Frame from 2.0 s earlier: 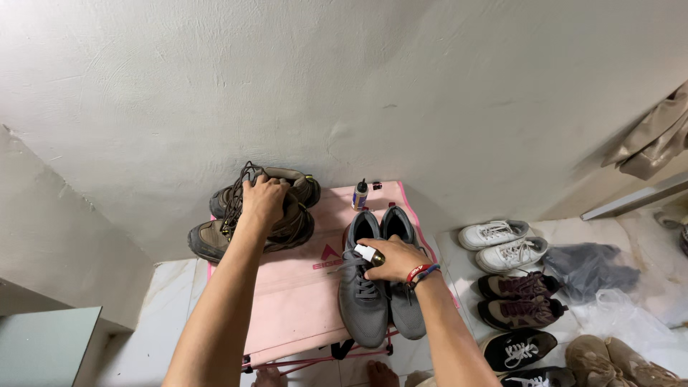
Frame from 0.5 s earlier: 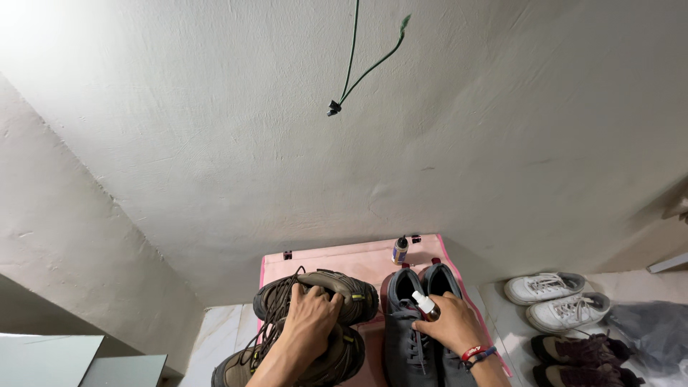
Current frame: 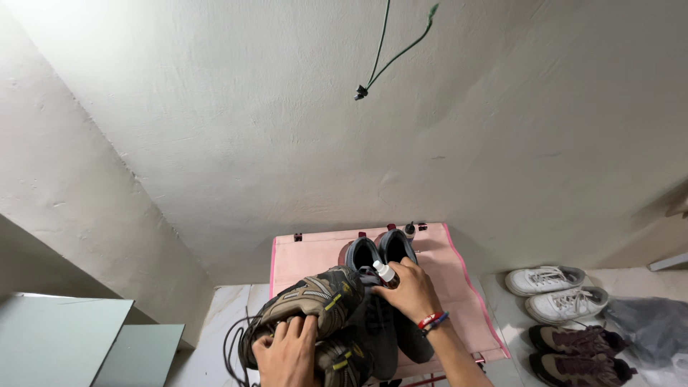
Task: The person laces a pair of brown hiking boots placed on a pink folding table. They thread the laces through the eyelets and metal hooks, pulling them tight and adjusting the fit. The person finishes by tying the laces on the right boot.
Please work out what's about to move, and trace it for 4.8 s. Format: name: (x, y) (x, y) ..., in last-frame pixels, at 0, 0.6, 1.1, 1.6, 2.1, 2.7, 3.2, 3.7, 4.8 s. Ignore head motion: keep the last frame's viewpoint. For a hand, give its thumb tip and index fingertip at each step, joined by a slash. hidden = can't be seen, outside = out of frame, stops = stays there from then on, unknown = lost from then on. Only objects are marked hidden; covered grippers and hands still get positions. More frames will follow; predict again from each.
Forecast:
brown hiking boot: (303, 312) (302, 311) (304, 313) (311, 299) (315, 311) (318, 318) (321, 321) (345, 341) (349, 338)
brown hiking boot: (342, 360) (343, 354) (342, 356) (359, 342) (367, 342) (375, 336) (379, 339) (409, 342) (410, 334)
gray sneaker with red heel: (368, 296) (304, 230) (309, 242) stops
gray sneaker with red heel: (406, 299) (348, 214) (343, 213) (346, 225) stops
small amber spray bottle with white cap: (386, 274) (332, 240) (333, 240) (392, 241) (418, 270) (416, 275) (420, 276) (435, 271) (428, 273)
dark brown bootlace: (234, 346) hidden hidden hidden outside stops
dark brown bootlace: (239, 349) hidden hidden hidden hidden hidden outside outside hidden
left hand: (315, 370)/(313, 318) (306, 332)/(307, 329) (311, 342)/(307, 327) (333, 344)/(322, 312) (344, 308)/(327, 295) (363, 289)/(337, 284) (365, 292)/(339, 289) (382, 296)/(357, 295) unknown
right hand: (371, 290)/(392, 283) (316, 239)/(332, 234) (315, 252)/(319, 229) (374, 232)/(376, 234) (408, 267)/(413, 261) (403, 280)/(410, 263) (408, 280)/(417, 264) (423, 275)/(435, 262) (432, 273)/(438, 250)

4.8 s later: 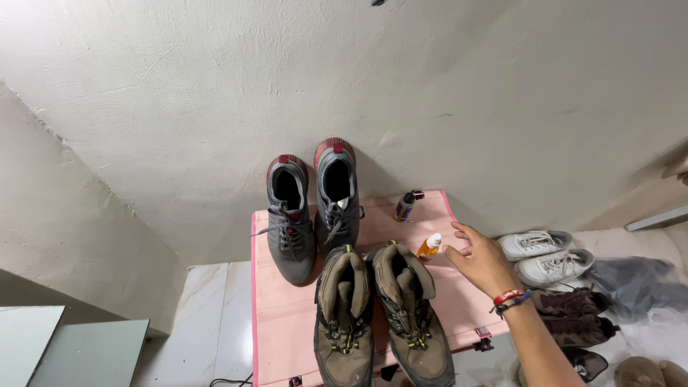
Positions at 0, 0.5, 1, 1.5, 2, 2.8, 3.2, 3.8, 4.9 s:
dark brown bootlace: (231, 382) (222, 383) (213, 385) (453, 321) (333, 212) (355, 305) (300, 269) (321, 314) (354, 291)
dark brown bootlace: hidden hidden (216, 378) (411, 306) (433, 217) (376, 287) (481, 197) (484, 310) (460, 315)
right hand: (446, 250)/(451, 224) (445, 255)/(444, 229) (414, 268)/(407, 244) (340, 337)/(321, 301) (457, 207)/(458, 223) (398, 243)/(383, 245) (527, 172)/(521, 160) (444, 231)/(436, 222) (398, 324)/(406, 323)

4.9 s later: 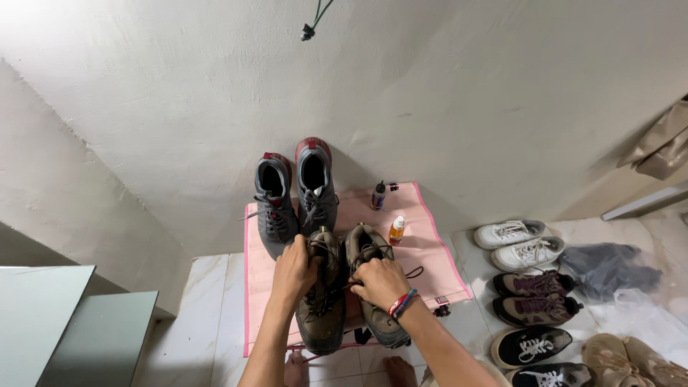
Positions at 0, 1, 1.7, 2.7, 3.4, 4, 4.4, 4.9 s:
dark brown bootlace: (314, 258) (264, 273) (271, 299) stops
dark brown bootlace: (402, 274) (411, 235) (406, 246) (389, 251) (404, 260) (419, 253) stops
left hand: (316, 260)/(307, 251) (249, 255)/(246, 266) (274, 260)/(264, 262) (359, 274)/(362, 285) (358, 276)/(351, 305) (361, 289)/(348, 298) (364, 311)/(365, 310) (364, 316)/(381, 312)
right hand: (353, 286)/(361, 285) (431, 216)/(438, 242) (418, 220)/(426, 245) (397, 224)/(399, 246) (413, 243)/(413, 251) (367, 287)/(362, 285) (398, 297)/(394, 296) (399, 304)/(394, 306)

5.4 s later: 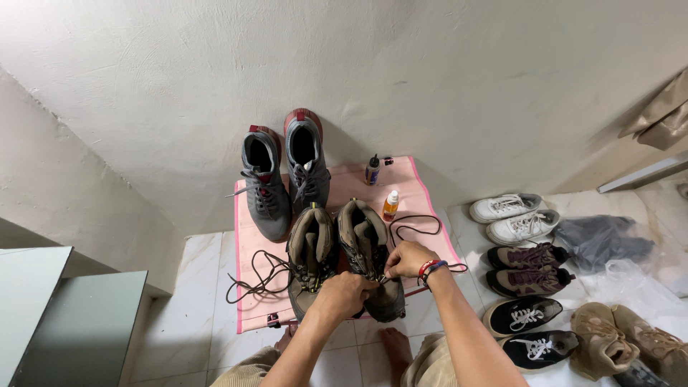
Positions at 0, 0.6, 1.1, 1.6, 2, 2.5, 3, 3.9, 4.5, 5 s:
left hand: (363, 292)/(380, 286) (356, 287)/(368, 280) (361, 284)/(366, 278) (363, 285)/(364, 280) (375, 285)/(374, 281) (377, 292)/(378, 280) (378, 292)/(377, 283) (377, 294)/(378, 284) (383, 281)/(376, 282) (373, 286)/(378, 282)
right hand: (388, 276)/(387, 274) (384, 283)/(382, 282) (388, 280)/(381, 278) (397, 269)/(392, 269) (394, 264)/(389, 265) (392, 261)/(387, 263) (390, 262)/(385, 266) (391, 272)/(387, 265) (391, 276)/(387, 268) (387, 269)/(382, 267)

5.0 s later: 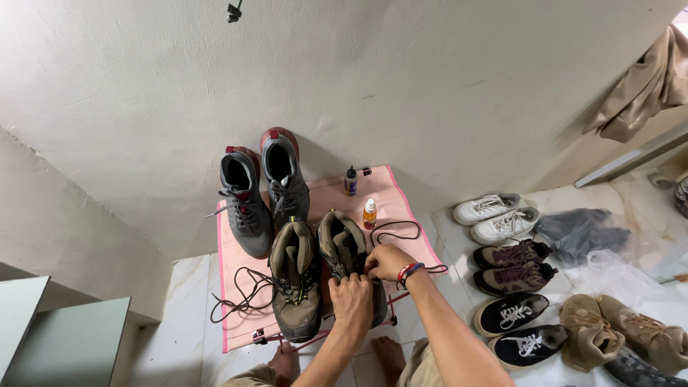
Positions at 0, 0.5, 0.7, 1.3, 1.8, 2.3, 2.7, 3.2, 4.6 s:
dark brown bootlace: (396, 233) (395, 235) (397, 235) (401, 244) stops
left hand: (359, 293)/(363, 289) (353, 289)/(352, 283) (348, 287)/(346, 286) (340, 305)/(342, 295) (346, 296)/(338, 291) (345, 296)/(348, 292) (344, 295)/(343, 291) (335, 292)/(335, 292) (320, 291)/(337, 287)
right hand: (371, 276)/(366, 274) (372, 269)/(365, 268) (366, 287)/(356, 281) (361, 292)/(360, 292) (363, 292)/(361, 292) (354, 291)/(354, 293) (357, 289)/(358, 294) (353, 290)/(346, 291) (340, 299)/(345, 298)

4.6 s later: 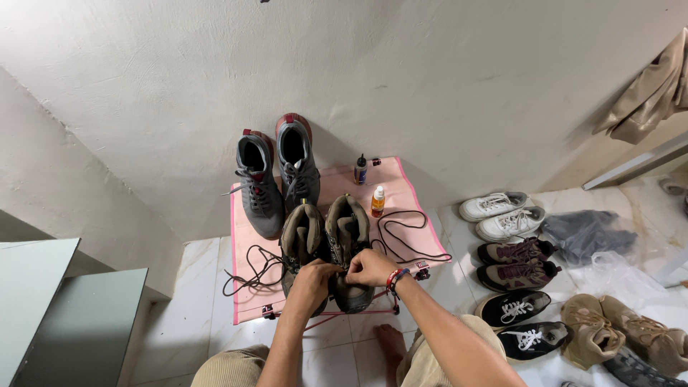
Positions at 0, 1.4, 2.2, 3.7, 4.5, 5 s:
left hand: (325, 272)/(342, 269) (337, 272)/(338, 274) (330, 254)/(328, 256) (308, 226)/(311, 227) (333, 224)/(335, 224) (326, 222)/(331, 221)
right hand: (345, 280)/(349, 279) (353, 278)/(356, 280) (348, 275)/(346, 274) (394, 220)/(399, 205) (335, 232)/(333, 228) (334, 230)/(333, 230)

